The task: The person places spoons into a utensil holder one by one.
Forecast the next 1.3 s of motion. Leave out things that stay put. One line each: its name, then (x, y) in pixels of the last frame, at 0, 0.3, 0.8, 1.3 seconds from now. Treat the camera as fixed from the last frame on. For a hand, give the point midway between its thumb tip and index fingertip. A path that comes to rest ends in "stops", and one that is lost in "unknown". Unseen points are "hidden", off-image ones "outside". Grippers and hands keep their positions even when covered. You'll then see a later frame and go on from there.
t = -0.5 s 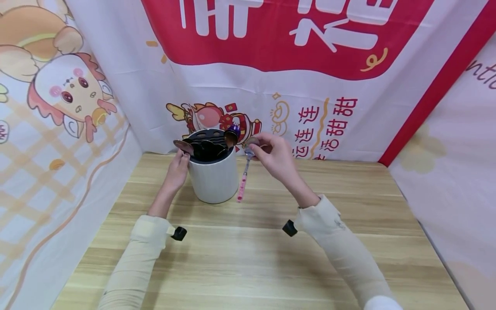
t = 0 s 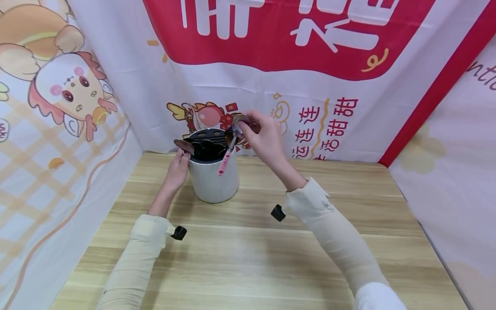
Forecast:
metal spoon with pink handle: (230, 148) (222, 140) (213, 137) (207, 153)
right hand: (234, 122) (227, 113) (214, 115) (199, 135)

